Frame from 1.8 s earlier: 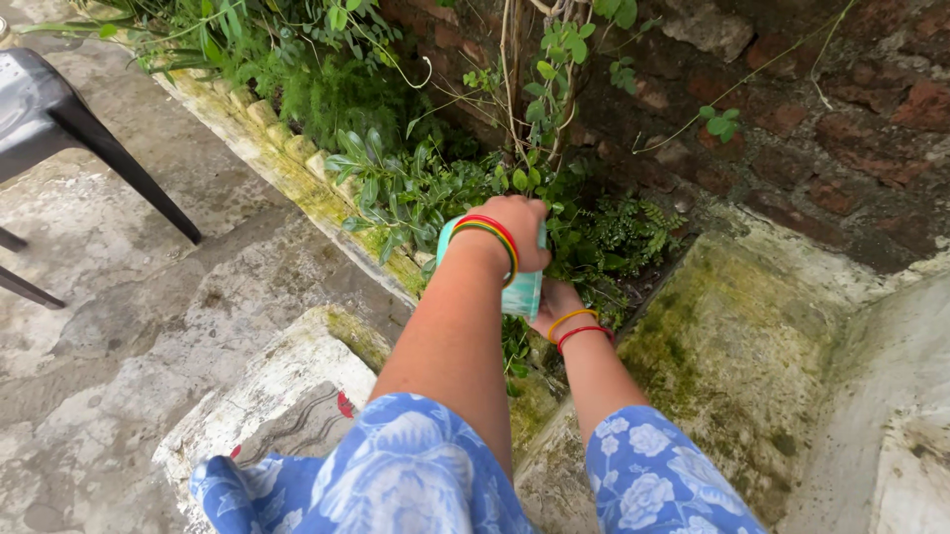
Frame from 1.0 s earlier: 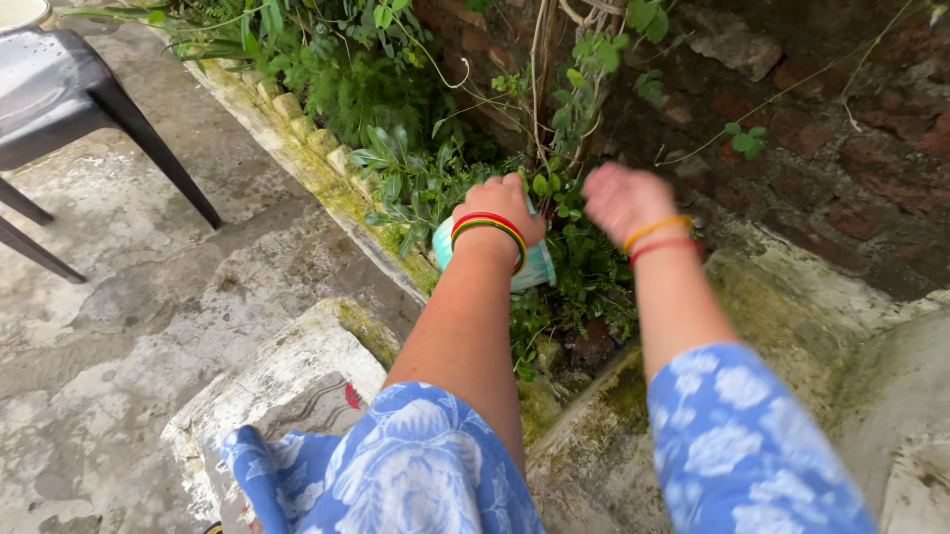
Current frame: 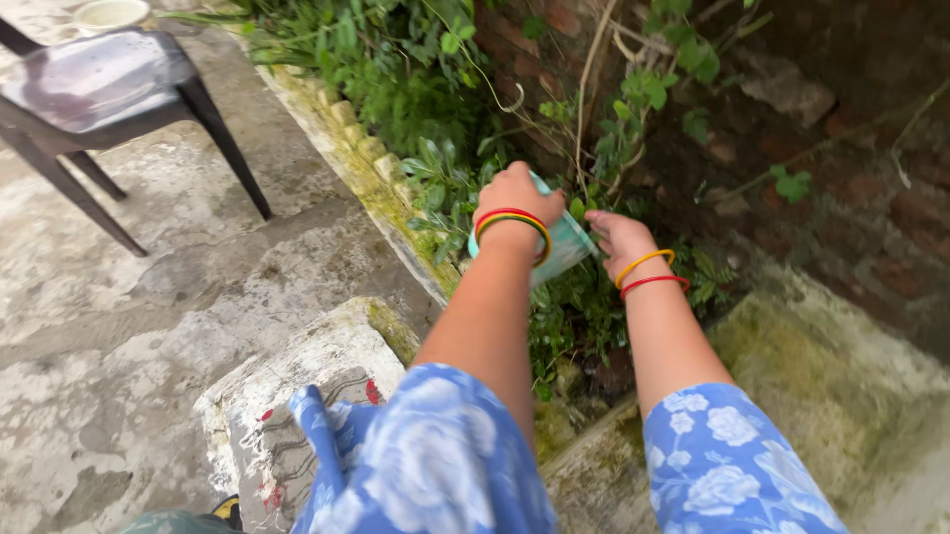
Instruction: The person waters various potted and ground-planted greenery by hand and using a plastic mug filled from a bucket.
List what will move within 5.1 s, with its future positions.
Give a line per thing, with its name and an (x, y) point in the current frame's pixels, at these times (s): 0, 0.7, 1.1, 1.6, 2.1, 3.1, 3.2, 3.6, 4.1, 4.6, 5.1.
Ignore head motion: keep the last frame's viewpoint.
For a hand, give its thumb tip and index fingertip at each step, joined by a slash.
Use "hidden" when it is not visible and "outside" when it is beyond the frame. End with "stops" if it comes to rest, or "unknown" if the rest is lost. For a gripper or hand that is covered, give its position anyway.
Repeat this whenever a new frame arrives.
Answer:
turquoise plastic mug: (543, 237) (291, 171) (105, 100) outside outside outside outside outside outside outside (127, 11)
left hand: (560, 194)/(523, 178) (238, 137)/(227, 147) (41, 82)/(44, 106) outside outside outside outside outside outside outside outside
right hand: (596, 217)/(585, 215) (320, 154)/(328, 165) (135, 131)/(172, 110) outside outside outside outside outside outside outside (111, 13)/(134, 14)

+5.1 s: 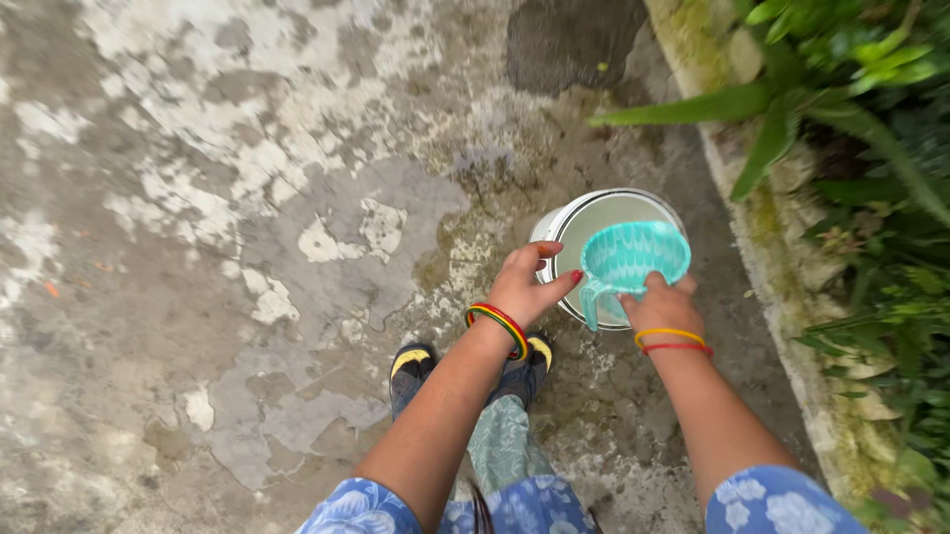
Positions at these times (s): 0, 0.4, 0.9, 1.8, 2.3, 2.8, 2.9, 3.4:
turquoise plastic mug: (634, 264) (597, 270) (606, 252) (633, 278) (635, 282) (555, 254) (541, 247) (513, 150)
left hand: (577, 279)/(556, 248) (587, 280)/(567, 252) (591, 276)/(572, 250) (589, 277)/(570, 253) (572, 289)/(551, 263) (517, 278)/(485, 235) (504, 271)/(467, 224) (463, 190)/(428, 131)
right hand: (621, 298)/(649, 279) (590, 277)/(609, 252) (594, 292)/(613, 278) (604, 307)/(624, 318) (609, 333)/(625, 332) (539, 324)/(555, 313) (527, 320)/(543, 309) (498, 225)/(514, 212)

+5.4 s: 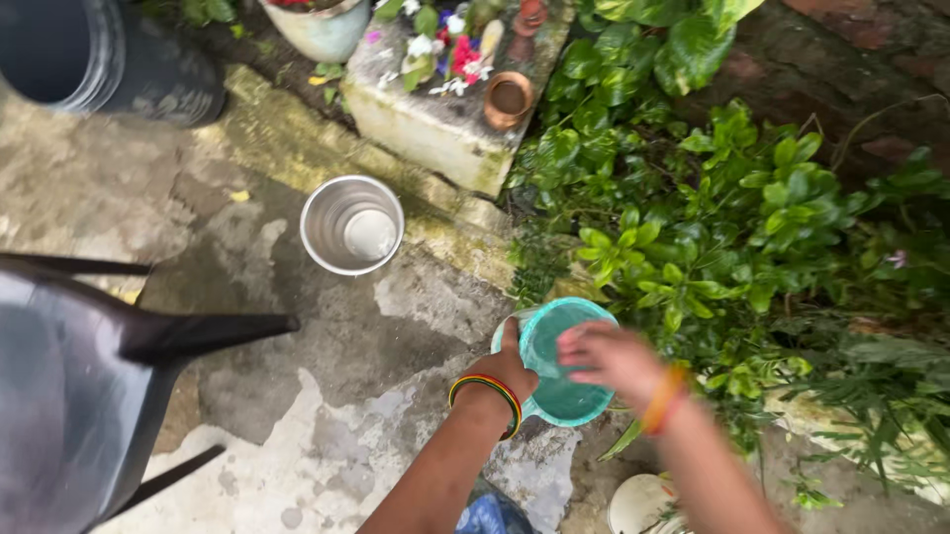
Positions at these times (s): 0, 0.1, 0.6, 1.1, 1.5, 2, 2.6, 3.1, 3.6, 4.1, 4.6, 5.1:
turquoise plastic mug: (564, 360) (575, 350) (599, 289) (589, 283) (594, 285) (606, 278) (597, 275) (594, 272) (588, 260) (593, 259) (591, 260) (596, 252)
left hand: (530, 379)/(502, 317) (538, 368)/(511, 306) (552, 304)/(528, 246) (543, 286)/(532, 231) (548, 286)/(541, 229) (556, 278)/(549, 223) (549, 281)/(541, 225) (552, 277)/(538, 223) (542, 268)/(530, 215) (549, 266)/(542, 212) stops
right hand: (586, 348)/(575, 339) (566, 334)/(555, 334) (894, 127)/(893, 163) (626, 244)/(608, 240) (836, 227)/(821, 261) (749, 240)/(726, 246) (930, 151)/(911, 201) (603, 250)/(598, 251) (913, 73)/(885, 144) (584, 234)/(586, 242) (818, 129)/(796, 167) (601, 221)/(600, 223)

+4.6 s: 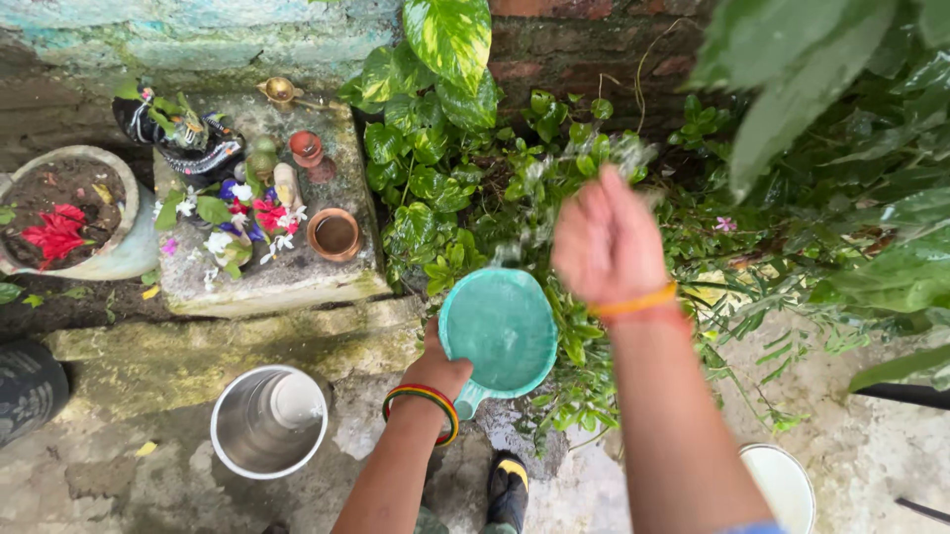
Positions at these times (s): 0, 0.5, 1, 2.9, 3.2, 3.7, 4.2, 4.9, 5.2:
right hand: (595, 179)/(598, 221) (481, 310)/(482, 308) (679, 176)/(681, 216) (581, 244)/(590, 273) (750, 175)/(751, 209) (481, 330)/(485, 327) (754, 190)/(761, 222) (609, 237)/(640, 274) (757, 172)/(765, 212)

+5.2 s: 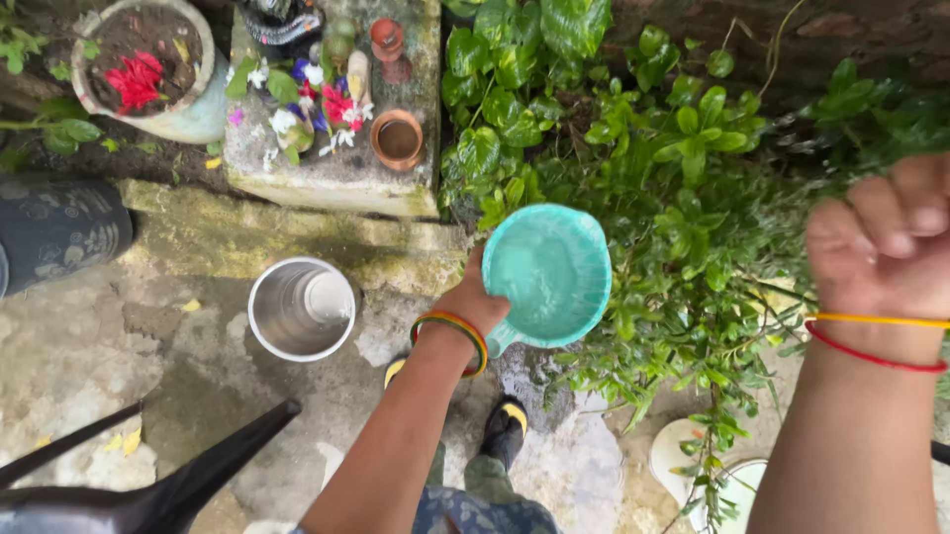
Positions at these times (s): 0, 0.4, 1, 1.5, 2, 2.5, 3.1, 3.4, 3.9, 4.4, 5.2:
turquoise plastic mug: (546, 276) (547, 274) (534, 276) (538, 267) (542, 255) (565, 283) (570, 294) (577, 304) (565, 296) (584, 314) (580, 319)
left hand: (503, 299)/(477, 234) (501, 303)/(474, 239) (488, 301)/(463, 239) (492, 296)/(466, 235) (493, 289)/(465, 222) (513, 313)/(483, 243) (520, 326)/(488, 254) (527, 338)/(495, 263) (522, 333)/(487, 263) (533, 348)/(502, 275) (537, 350)/(500, 280)
right hand: (918, 155)/(910, 206) (549, 249)/(545, 252) (881, 177)/(864, 204) (517, 258)/(516, 259) (882, 114)/(836, 158) (538, 279)/(543, 285) (629, 279)/(622, 264) (546, 312)/(541, 304) (869, 204)/(853, 220) (568, 321)/(568, 320) (562, 320)/(557, 308)

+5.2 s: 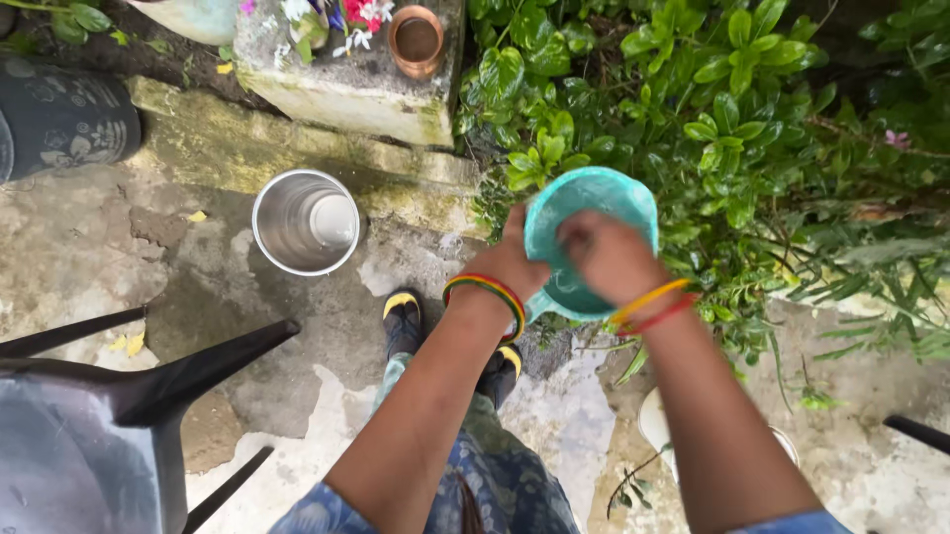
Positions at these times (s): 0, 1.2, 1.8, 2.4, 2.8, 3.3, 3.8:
turquoise plastic mug: (589, 242) (567, 299) (594, 322) (617, 350) (645, 353) (666, 410) (763, 444)
left hand: (541, 269)/(511, 196) (515, 323)/(494, 249) (541, 343)/(525, 264) (556, 367)/(546, 282) (577, 368)/(576, 279) (591, 417)/(594, 328) (669, 446)/(670, 322)
right hand: (570, 242)/(567, 230) (668, 273)/(667, 283) (680, 305)/(666, 305) outside (604, 351)/(608, 338) outside (646, 367)/(644, 355)

